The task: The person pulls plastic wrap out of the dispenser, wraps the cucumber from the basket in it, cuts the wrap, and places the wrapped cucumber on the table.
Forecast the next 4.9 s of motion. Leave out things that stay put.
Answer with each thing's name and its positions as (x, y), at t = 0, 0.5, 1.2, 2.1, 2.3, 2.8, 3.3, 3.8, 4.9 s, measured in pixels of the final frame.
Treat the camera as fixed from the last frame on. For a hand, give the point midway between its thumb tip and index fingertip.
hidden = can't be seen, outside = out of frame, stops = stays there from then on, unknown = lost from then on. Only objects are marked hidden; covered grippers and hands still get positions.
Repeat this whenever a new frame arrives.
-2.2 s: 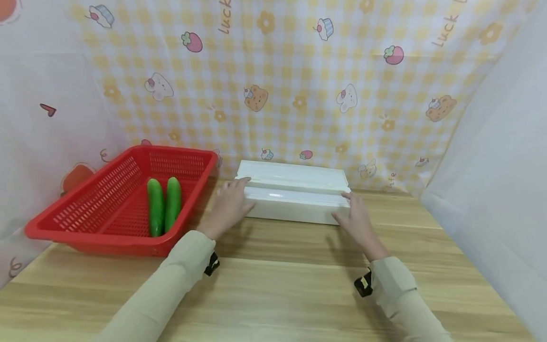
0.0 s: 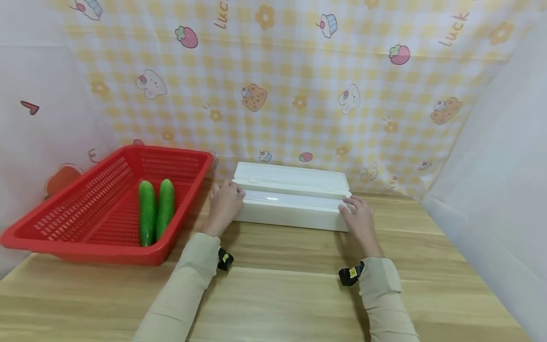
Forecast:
clear plastic wrap sheet: hidden hidden (295, 198) (294, 196) (294, 197) (293, 197) (296, 194) (297, 189) (301, 181)
left hand: (239, 193) (239, 192) (240, 188) (240, 188) (241, 188) (240, 185) (239, 176) (239, 168) (235, 154)
right hand: (340, 204) (343, 205) (348, 200) (343, 198) (341, 200) (342, 200) (349, 189) (356, 183) (372, 172)

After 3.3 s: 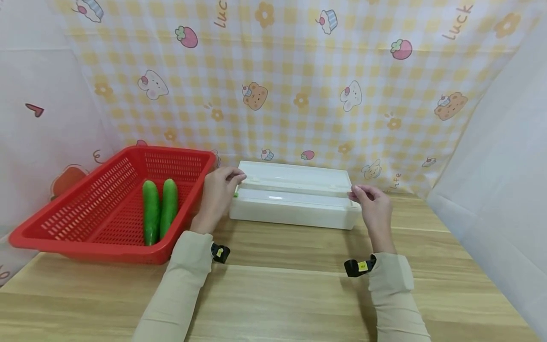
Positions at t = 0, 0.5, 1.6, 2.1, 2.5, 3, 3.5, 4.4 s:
clear plastic wrap sheet: (297, 192) (298, 187) (302, 179) (303, 178) (304, 177) (304, 178) (305, 184) (299, 216)
left hand: (241, 175) (240, 167) (235, 153) (234, 150) (231, 147) (229, 149) (226, 158) (225, 218)
right hand: (351, 187) (357, 181) (374, 170) (381, 166) (388, 164) (394, 168) (399, 179) (391, 242)

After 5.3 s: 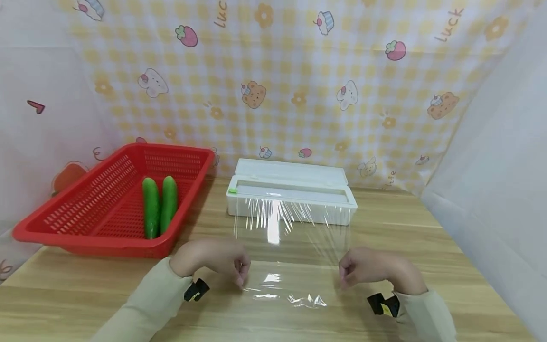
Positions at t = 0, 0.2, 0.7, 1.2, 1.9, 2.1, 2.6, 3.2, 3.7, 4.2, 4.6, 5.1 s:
left hand: (234, 287) (233, 288) (235, 289) (238, 288) (230, 297) (229, 296) (233, 263) (210, 207) (171, 181) (146, 189) (140, 200) (143, 204)
right hand: (342, 288) (340, 291) (336, 286) (342, 288) (349, 297) (349, 297) (320, 272) (209, 261) (155, 260) stops

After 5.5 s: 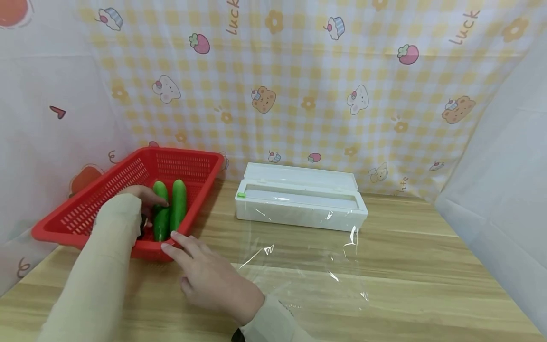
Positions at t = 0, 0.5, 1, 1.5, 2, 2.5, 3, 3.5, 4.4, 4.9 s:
green cucumber: (162, 211) (166, 212) (164, 209) (162, 187) (181, 158) (252, 188) (292, 232) (303, 258) (303, 273) (304, 274)
left hand: (160, 205) (163, 213) (158, 213) (159, 186) (177, 160) (230, 196) (262, 237) (258, 260) (256, 270) (254, 273)
right hand: (166, 264) (167, 264) (166, 266) (165, 266) (175, 252) (275, 189) (320, 235) (343, 263) (339, 279) (340, 279)

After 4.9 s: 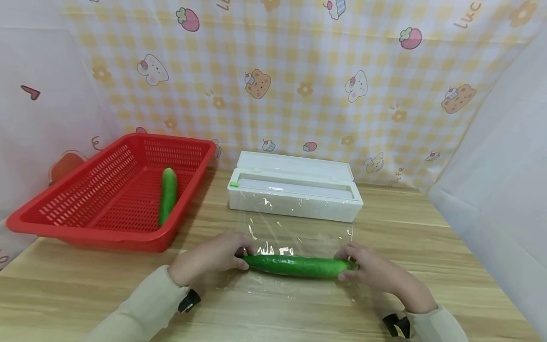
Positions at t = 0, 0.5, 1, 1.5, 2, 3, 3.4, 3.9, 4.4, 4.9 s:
left hand: (246, 266) (250, 261) (266, 290) (268, 296) (266, 295) (259, 275) (261, 266) (257, 256) (253, 250) (252, 250)
right hand: (334, 272) (333, 267) (312, 306) (312, 300) (314, 293) (317, 271) (324, 282) (338, 269) (341, 258) (338, 254)

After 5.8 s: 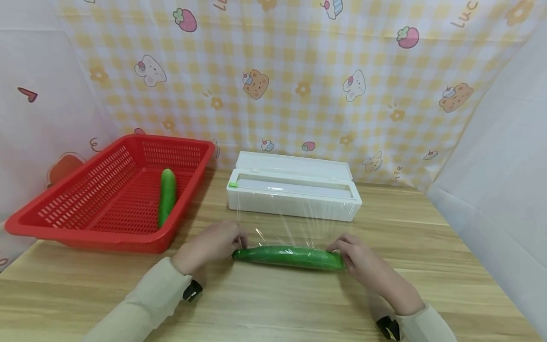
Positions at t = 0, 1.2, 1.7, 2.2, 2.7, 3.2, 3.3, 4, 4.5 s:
clear plastic wrap sheet: (292, 231) (293, 228) (294, 227) (294, 228) (294, 227) (293, 225) (293, 224) (292, 221) (293, 218)
green cucumber: (289, 256) (293, 252) (294, 251) (294, 251) (293, 251) (291, 248) (291, 246) (291, 240) (291, 236)
left hand: (240, 248) (271, 248) (271, 246) (268, 245) (260, 255) (251, 250) (251, 248) (247, 239) (250, 232)
right hand: (333, 254) (336, 251) (313, 253) (316, 258) (318, 261) (319, 253) (320, 253) (321, 243) (322, 243)

